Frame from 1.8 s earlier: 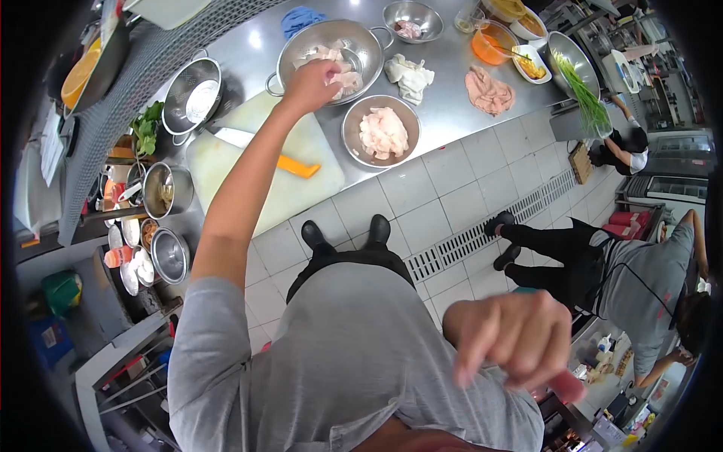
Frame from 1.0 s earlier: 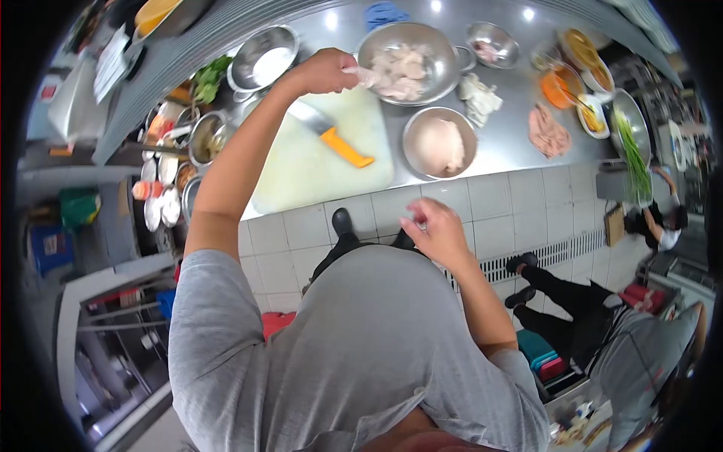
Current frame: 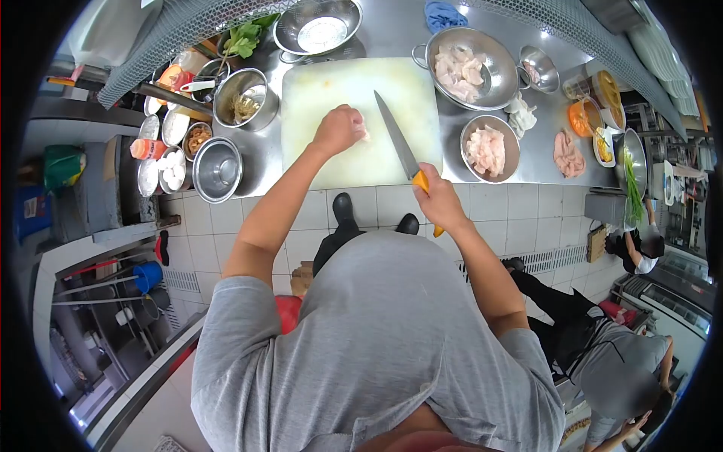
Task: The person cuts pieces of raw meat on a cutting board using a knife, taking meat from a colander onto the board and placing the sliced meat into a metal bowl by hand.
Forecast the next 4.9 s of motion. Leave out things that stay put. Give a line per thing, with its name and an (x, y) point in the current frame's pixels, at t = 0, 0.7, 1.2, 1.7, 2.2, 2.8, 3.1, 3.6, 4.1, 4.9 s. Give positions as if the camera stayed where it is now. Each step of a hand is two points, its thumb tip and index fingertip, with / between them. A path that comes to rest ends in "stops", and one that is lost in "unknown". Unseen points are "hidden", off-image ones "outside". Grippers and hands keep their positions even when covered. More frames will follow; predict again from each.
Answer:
yellow-handled knife: (409, 163) (383, 148) (391, 161) (386, 156) (368, 133) (400, 154) (418, 154) (424, 157) (433, 158) (393, 155)
raw meat piece: (363, 130) (360, 125) (366, 125) (365, 125) (362, 124) (367, 126) (373, 130) hidden hidden (381, 124)
raw meat strip: hidden hidden hidden hidden hidden hidden hidden hidden (480, 73) (357, 136)
left hand: (358, 131)/(358, 125) (358, 130)/(356, 121) (358, 128)/(354, 119) (353, 126)/(352, 119) (354, 130)/(354, 121) (352, 121)/(355, 111) (363, 124)/(365, 116) (465, 90)/(463, 82) (492, 80)/(483, 75) (350, 138)/(348, 129)
right hand: (418, 190)/(421, 167) (408, 188)/(393, 152) (413, 200)/(402, 165) (404, 189)/(395, 154) (380, 158)/(373, 124) (411, 190)/(412, 153) (426, 192)/(427, 158) (432, 199)/(429, 162) (437, 195)/(437, 160) (406, 184)/(400, 151)

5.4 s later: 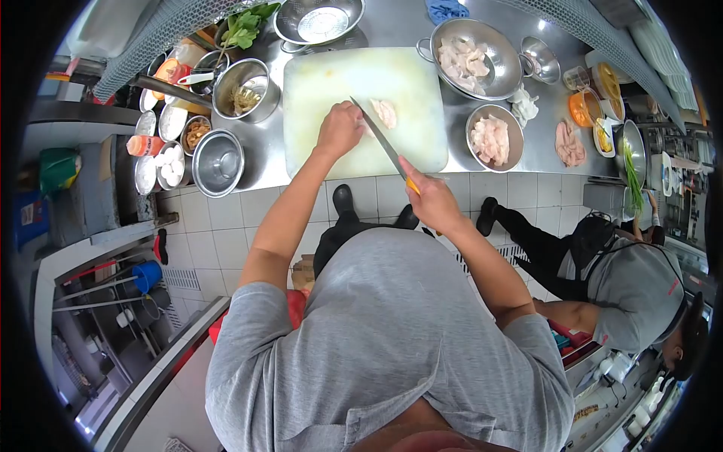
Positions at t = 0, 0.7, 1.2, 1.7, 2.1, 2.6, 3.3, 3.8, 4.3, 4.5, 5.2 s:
yellow-handled knife: (396, 162) (378, 129) (444, 160) (457, 182) (441, 154) (420, 138) (415, 121) (405, 142) (408, 126) (394, 137) (396, 152)
raw meat strip: (363, 125) (369, 119) (384, 121) (383, 107) (385, 115) (383, 117) (386, 116) (386, 118) (382, 120) stops
left hand: (360, 128)/(359, 120) (361, 123)/(360, 119) (369, 118)/(389, 107) (388, 116)/(376, 101) (386, 124)/(381, 104) (380, 129)/(375, 117) (377, 129)/(373, 120) (374, 127)/(371, 119) (369, 129)/(366, 122) (367, 129)/(366, 123) (333, 175)/(327, 169)
right hand: (411, 190)/(404, 156) (396, 160)/(386, 130) (451, 194)/(456, 159) (464, 216)/(465, 181) (450, 193)/(450, 157) (432, 172)/(428, 139) (432, 175)/(425, 139) (424, 178)/(415, 143) (425, 178)/(419, 135) (419, 182)/(407, 144) (421, 190)/(410, 153)

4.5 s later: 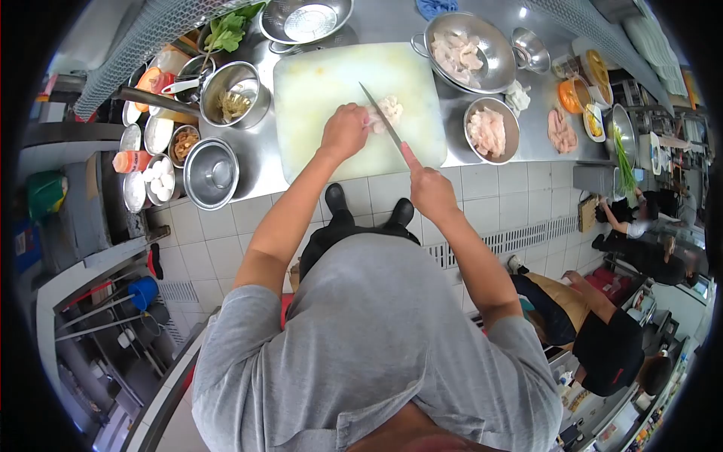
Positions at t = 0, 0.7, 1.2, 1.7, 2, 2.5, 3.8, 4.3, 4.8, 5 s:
yellow-handled knife: (394, 136) (397, 151) (405, 152) (381, 170) (384, 169) (415, 141) (415, 179) (523, 193) (460, 198) (452, 195)
raw meat piece: (385, 113) (380, 117) (380, 117) (380, 117) (380, 117) (380, 117) (397, 121) (513, 142) hidden hidden
raw meat strip: (380, 118) (377, 120) (377, 120) (377, 120) (377, 120) (377, 120) (396, 123) (512, 143) hidden hidden
left hand: (365, 129)/(364, 122) (335, 178)/(328, 172) (323, 219)/(316, 214) (285, 238)/(277, 234) (284, 236)/(276, 232) (315, 202)/(306, 196) (397, 135)/(391, 103) (458, 96)/(461, 85) (363, 123)/(362, 117) (437, 116)/(434, 111)
right hand: (421, 179)/(408, 142) (424, 187)/(412, 151) (426, 194)/(416, 157) (399, 207)/(389, 174) (403, 205)/(396, 174) (436, 184)/(425, 151) (417, 211)/(425, 171) (515, 221)/(533, 195) (466, 230)/(471, 198) (457, 227)/(461, 192)

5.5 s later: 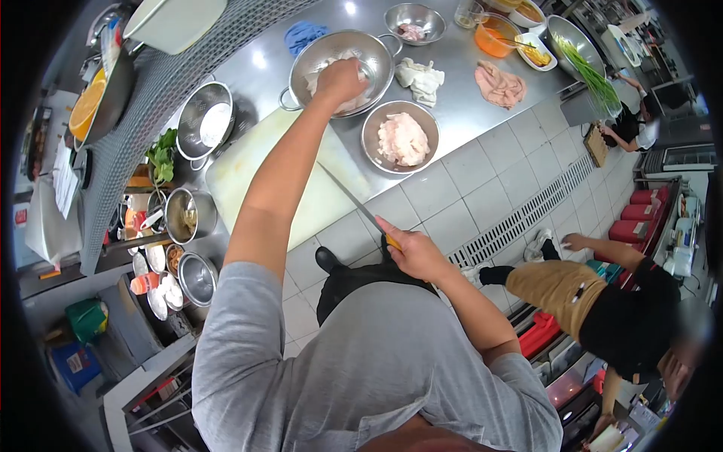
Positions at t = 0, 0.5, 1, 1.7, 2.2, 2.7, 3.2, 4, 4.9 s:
yellow-handled knife: (369, 216) (370, 212) (360, 209) (341, 214) (313, 192) (332, 218) (312, 203) (363, 214) (336, 216)
raw meat piece: hidden (350, 61) (303, 187) (301, 186) (304, 187) (304, 190) (302, 190) hidden (303, 195)
left hand: (359, 79)/(356, 68) (346, 62)/(345, 64) (295, 187)/(290, 177) (300, 191)/(298, 187) (301, 191)/(298, 185) (291, 196)/(294, 189) (292, 196)/(293, 188) (301, 196)/(305, 184) (302, 199)/(296, 193)
right hand: (394, 250)/(378, 215) (398, 249)/(382, 214) (380, 231)/(364, 197) (374, 239)/(349, 211) (347, 219)/(322, 192) (361, 240)/(336, 212) (332, 220)/(311, 191) (385, 239)/(371, 207) (363, 239)/(340, 210)

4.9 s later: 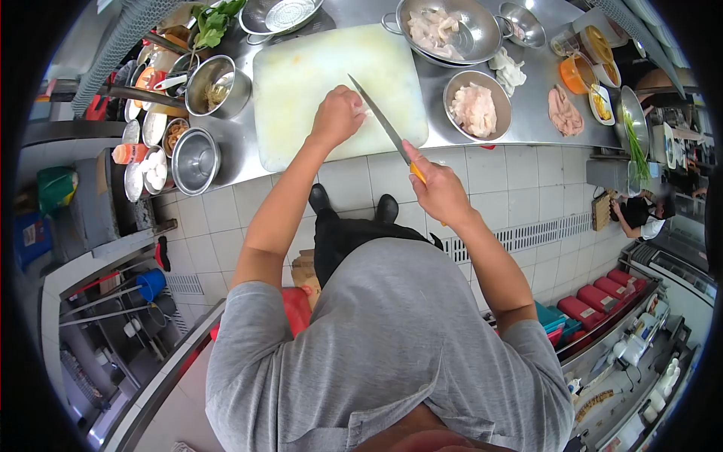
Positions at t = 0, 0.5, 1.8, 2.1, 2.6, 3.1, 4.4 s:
yellow-handled knife: (399, 145) (384, 132) (383, 128) (394, 153) (368, 127) (409, 132) (509, 139)
raw meat piece: (364, 112) (368, 112) (359, 114) (362, 111) (364, 110) (365, 109) (482, 103)
left hand: (360, 115)/(357, 107) (359, 118)/(359, 110) (351, 119)/(348, 111) (353, 119)/(351, 112) (353, 119)/(351, 113) (355, 103)/(360, 91) (459, 69)/(464, 57)
right hand: (415, 179)/(408, 140) (406, 167)/(393, 134) (402, 161)/(390, 123) (416, 185)/(403, 147) (384, 157)/(374, 125) (414, 156)/(416, 128) (501, 183)/(518, 157)

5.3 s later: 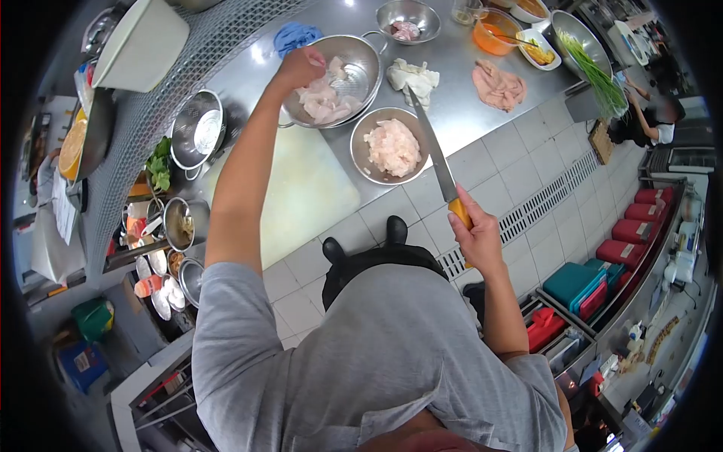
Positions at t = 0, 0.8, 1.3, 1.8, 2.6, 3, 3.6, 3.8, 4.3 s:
yellow-handled knife: (445, 180) (335, 207) (342, 210) (347, 206) (337, 211) (334, 211) (308, 192) (322, 200) (320, 203)
raw meat strip: (320, 75) (280, 202) (280, 202) (287, 198) (302, 192) (304, 192) (306, 186) (300, 190) (303, 184)
small raw meat piece: hidden (244, 179) (263, 186) (285, 186) (297, 186) (299, 187) (302, 183) (294, 189) (299, 182)
left hand: (322, 71)/(321, 65) (247, 182)/(243, 180) (270, 194)/(269, 183) (278, 183)/(274, 168) (298, 194)/(293, 189) (301, 193)/(295, 188) (302, 193)/(297, 189) (297, 195)/(290, 190) (301, 194)/(297, 190)
right hand: (451, 218)/(458, 187) (355, 231)/(346, 204) (361, 230)/(351, 205) (367, 229)/(355, 201) (362, 230)/(340, 205) (365, 232)/(339, 207) (333, 210)/(312, 189) (351, 221)/(326, 196) (348, 223)/(326, 200)

